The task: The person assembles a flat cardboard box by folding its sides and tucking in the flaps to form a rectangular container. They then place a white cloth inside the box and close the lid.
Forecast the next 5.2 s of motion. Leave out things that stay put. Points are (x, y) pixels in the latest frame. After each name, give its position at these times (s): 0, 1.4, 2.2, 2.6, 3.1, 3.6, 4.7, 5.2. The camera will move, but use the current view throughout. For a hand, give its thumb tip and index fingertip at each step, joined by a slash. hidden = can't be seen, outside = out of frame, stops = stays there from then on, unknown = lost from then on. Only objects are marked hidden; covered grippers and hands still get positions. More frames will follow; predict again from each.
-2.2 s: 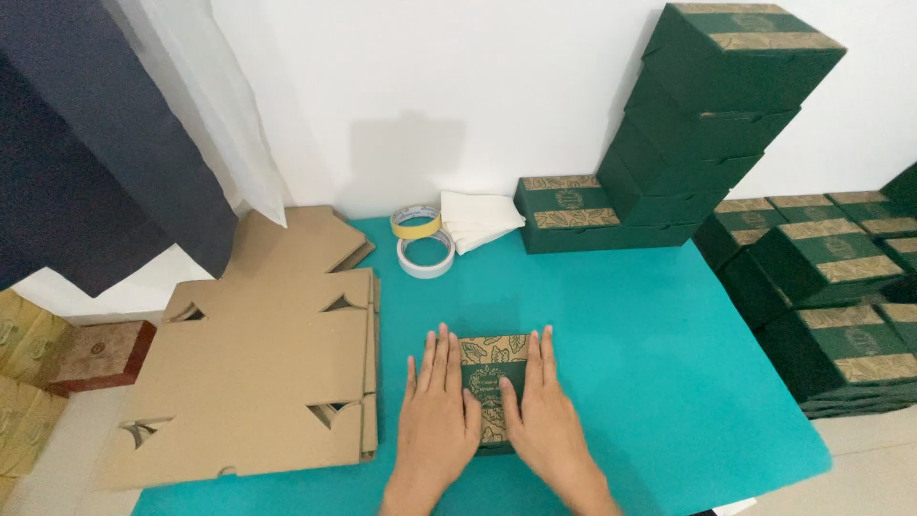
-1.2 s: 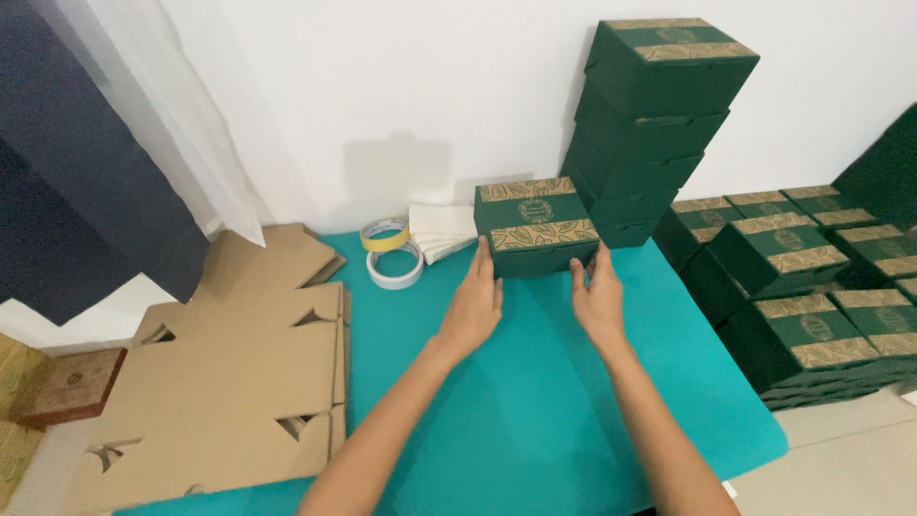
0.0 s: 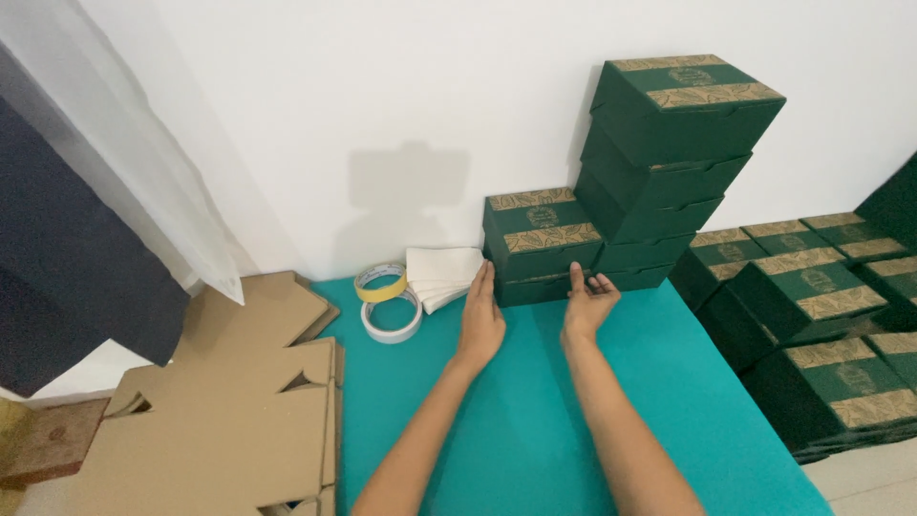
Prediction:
flat die-cut cardboard box blank: (222, 423) (236, 419) (237, 424) (231, 413) (241, 417) (383, 422) (458, 435) (456, 441)
left hand: (491, 300)/(490, 261) outside outside outside outside outside outside outside
right hand: (573, 266)/(598, 279) outside outside (281, 495)/(283, 499) (309, 374)/(331, 367) (440, 376)/(443, 346) outside/(518, 514) outside

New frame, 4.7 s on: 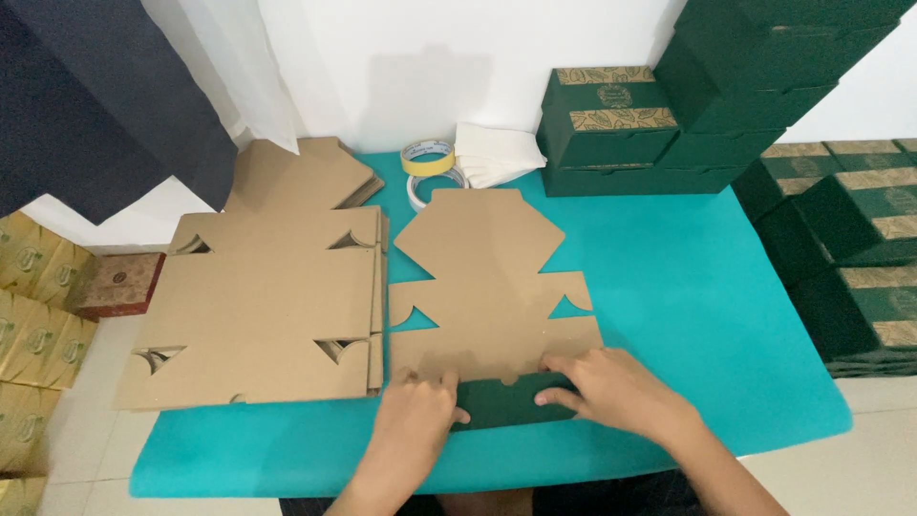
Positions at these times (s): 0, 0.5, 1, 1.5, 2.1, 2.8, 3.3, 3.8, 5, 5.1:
flat die-cut cardboard box blank: (490, 315) (485, 317) (488, 313) (506, 343) (509, 304) (500, 302) (498, 300) (502, 303) (528, 366) (533, 365)
left hand: (468, 422)/(441, 401) (483, 450)/(476, 402) (514, 433)/(504, 375) (508, 426)/(497, 387) (428, 242)/(433, 262) (497, 355)/(497, 309) (495, 333)/(482, 286) (498, 336)/(485, 287) (529, 377)/(544, 351) (531, 362)/(546, 331)
right hand: (539, 401)/(551, 378) (488, 433)/(476, 385) (510, 459)/(527, 362) (567, 442)/(531, 406) (546, 298)/(539, 285) (524, 295)/(508, 269) (491, 305)/(500, 255) (535, 306)/(528, 273) (555, 469)/(554, 423) (557, 474)/(555, 420)

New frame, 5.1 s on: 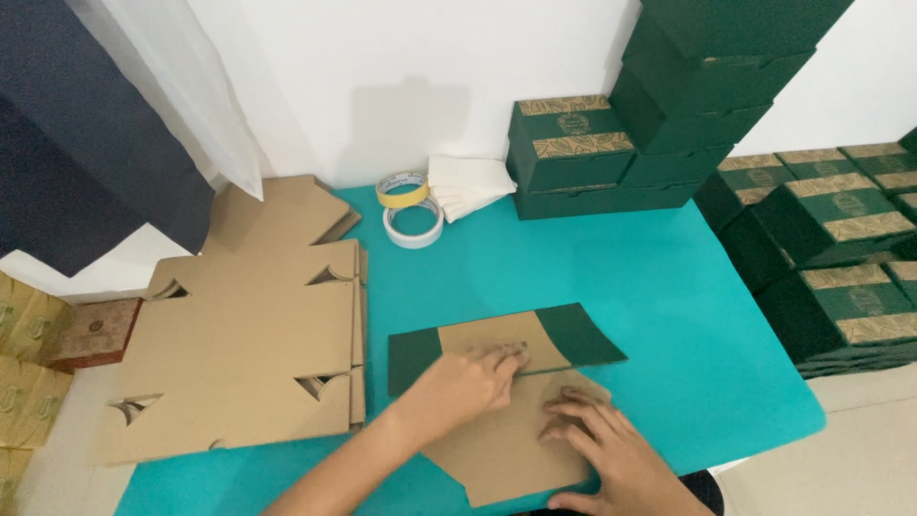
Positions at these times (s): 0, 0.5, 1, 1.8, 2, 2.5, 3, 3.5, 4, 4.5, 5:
flat die-cut cardboard box blank: (513, 387) (490, 343) (489, 345) (485, 311) (490, 302) (483, 301) (485, 302) (482, 298) (488, 302) (491, 342) (491, 343)
left hand: (511, 384)/(523, 353) (454, 338)/(469, 322) (493, 491)/(490, 438) (456, 380)/(458, 374) (457, 341)/(430, 314) (444, 368)/(487, 345) (449, 381)/(475, 351) (461, 301)/(441, 267) (456, 271)/(460, 257) (478, 497)/(487, 479) (481, 456)/(472, 451)
right hand: (542, 496)/(538, 441) (535, 497)/(527, 403) (550, 504)/(523, 407) (566, 372)/(547, 356) (552, 334)/(557, 323) (537, 328)/(560, 287) (517, 392)/(522, 342) (499, 313)/(525, 263) (507, 279)/(512, 252) (552, 486)/(544, 471) (542, 447)/(541, 428)

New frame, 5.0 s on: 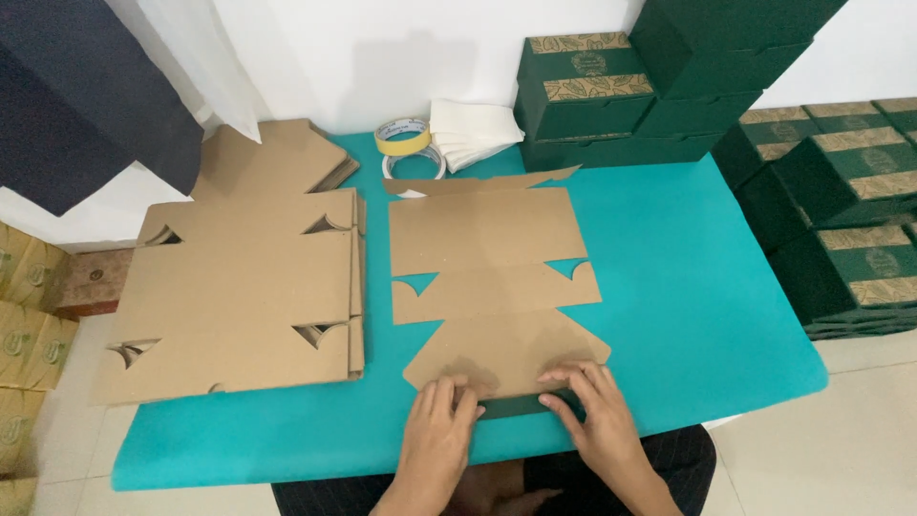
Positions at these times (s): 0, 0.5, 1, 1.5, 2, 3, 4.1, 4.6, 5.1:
flat die-cut cardboard box blank: (494, 294) (492, 290) (491, 290) (532, 312) (575, 334) (551, 317) stops
left hand: (481, 405)/(472, 400) (489, 444)/(494, 405) (541, 425)/(528, 383) (559, 474)/(549, 469) (442, 399)/(451, 385) (450, 393)/(464, 366) (438, 307)/(448, 270) (451, 301)/(430, 249) (444, 287)/(443, 268)
right hand: (543, 397)/(542, 380) (520, 442)/(505, 397) (579, 427)/(562, 386) (565, 462)/(556, 409) (536, 411)/(508, 392) (501, 369)/(518, 344) (518, 372)/(502, 314) (481, 295)/(489, 237) (487, 283)/(488, 259)

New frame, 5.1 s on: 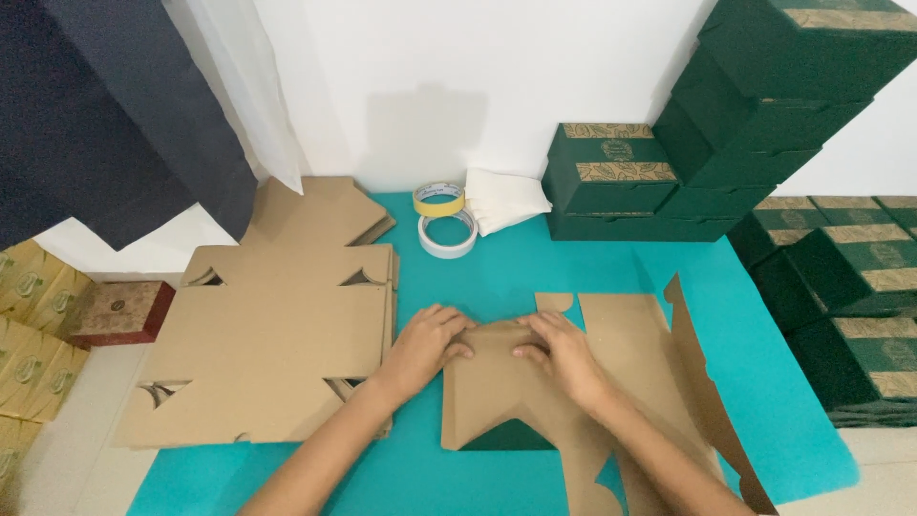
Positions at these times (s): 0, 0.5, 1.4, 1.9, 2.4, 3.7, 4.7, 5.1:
flat die-cut cardboard box blank: (580, 394) (582, 392) (565, 392) (559, 392) (559, 379) (559, 385) (553, 381) (559, 386)
left hand: (473, 350)/(473, 331) (462, 364)/(479, 337) (489, 418)/(486, 395) (474, 408)/(473, 378) (520, 470)/(529, 446) (528, 338)/(517, 325) (533, 323)/(528, 291) (519, 354)/(532, 337)
right hand: (514, 349)/(516, 325) (517, 357)/(492, 332) (565, 406)/(554, 355) (541, 512)/(548, 431) (560, 441)/(565, 431) (577, 365)/(578, 348) (546, 350)/(555, 312) (571, 346)/(559, 329)

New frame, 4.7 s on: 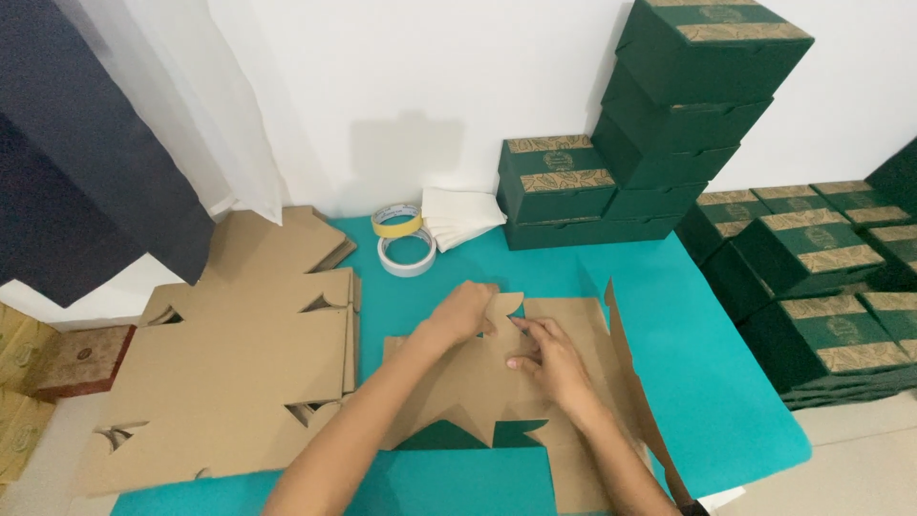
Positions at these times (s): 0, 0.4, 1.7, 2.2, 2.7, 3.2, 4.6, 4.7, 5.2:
flat die-cut cardboard box blank: (519, 390) (522, 394) (518, 381) (479, 368) (494, 370) (495, 375) (498, 366) (498, 368) (484, 360)
left hand: (496, 334)/(489, 304) (483, 366)/(495, 348) (395, 368)/(374, 325) outside/(545, 419) (564, 496)/(540, 427) (575, 507)/(543, 434) (545, 493)/(548, 409) (543, 480)/(542, 414) (536, 418)/(523, 375)
right hand: (508, 360)/(515, 322) (529, 354)/(517, 338) (544, 368)/(525, 335) (523, 353)/(504, 318) (605, 465)/(591, 386) (582, 481)/(575, 410) (578, 511)/(571, 408) (576, 493)/(572, 422) (590, 413)/(599, 368)

